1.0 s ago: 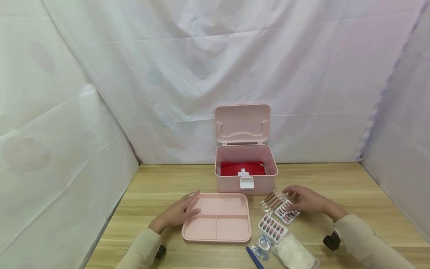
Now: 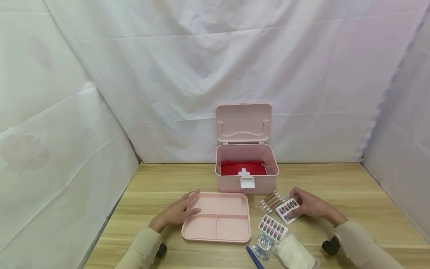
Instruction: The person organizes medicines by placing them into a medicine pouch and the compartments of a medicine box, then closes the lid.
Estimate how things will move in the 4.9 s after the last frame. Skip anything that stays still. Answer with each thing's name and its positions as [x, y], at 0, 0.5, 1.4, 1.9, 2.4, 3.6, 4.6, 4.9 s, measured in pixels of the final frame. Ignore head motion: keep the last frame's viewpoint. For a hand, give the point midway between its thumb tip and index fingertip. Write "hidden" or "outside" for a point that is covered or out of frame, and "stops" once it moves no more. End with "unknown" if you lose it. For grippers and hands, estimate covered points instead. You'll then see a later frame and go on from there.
capsule blister pack: [288, 211] [297, 205] [259, 211] [231, 216] [207, 223] [203, 222] [203, 227] [203, 228]
right hand: [292, 209] [295, 200] [257, 205] [227, 212] [201, 223] [197, 222] [202, 226] [203, 225]

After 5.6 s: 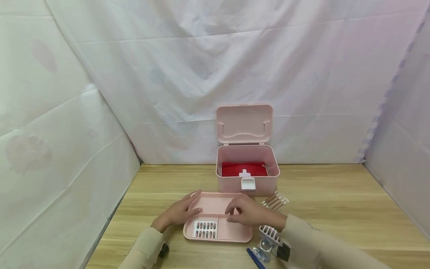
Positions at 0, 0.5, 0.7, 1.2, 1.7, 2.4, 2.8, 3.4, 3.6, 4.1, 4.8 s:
capsule blister pack: [271, 232] [271, 232] [271, 232] [271, 226] [272, 226] [273, 224] [273, 223] [270, 216] [262, 214] [234, 216] [210, 217]
right hand: [226, 220] [260, 217] [267, 220] [272, 229] [274, 229] [273, 222] [271, 218] [268, 211] [259, 210] [230, 213] [205, 216]

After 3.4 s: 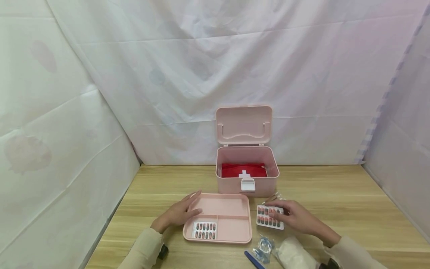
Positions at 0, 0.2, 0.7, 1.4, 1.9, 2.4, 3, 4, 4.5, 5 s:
capsule blister pack: [270, 217] [262, 214] [234, 217] [210, 218] [203, 225] [201, 227] stops
right hand: [268, 212] [259, 211] [230, 214] [205, 217] [195, 224] [194, 227] [195, 228] [197, 227] [203, 224] [222, 220]

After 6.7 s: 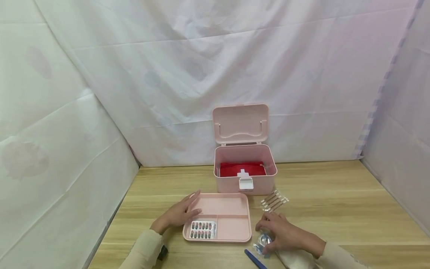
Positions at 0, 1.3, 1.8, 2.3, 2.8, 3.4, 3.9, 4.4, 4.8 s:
tape roll in clear blue wrapper: [263, 244] [262, 235] [262, 228] [251, 216] [232, 211] [225, 203] [222, 203] [220, 205] [219, 205]
right hand: [259, 244] [260, 236] [259, 228] [247, 213] [229, 206] [223, 200] [220, 200] [218, 201] [217, 203]

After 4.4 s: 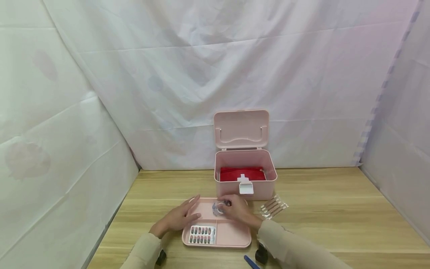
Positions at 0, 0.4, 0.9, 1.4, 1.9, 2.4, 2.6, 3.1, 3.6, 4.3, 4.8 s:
blue plastic tweezers: [253, 263] [253, 263] [253, 263] [253, 263] [253, 263] [253, 263] [253, 263] [254, 265] [255, 263] [256, 259] [253, 251]
right hand: [217, 205] [217, 207] [218, 208] [226, 214] [244, 227] [254, 256] [258, 265] outside outside [259, 264] [257, 255]

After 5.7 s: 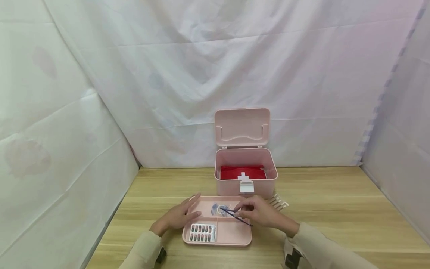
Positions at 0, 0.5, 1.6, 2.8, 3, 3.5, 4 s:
blue plastic tweezers: [235, 215] [228, 210] [218, 212] [217, 216] stops
right hand: [235, 217] [226, 211] [216, 212] [216, 216] [217, 215] [226, 213] [248, 210]

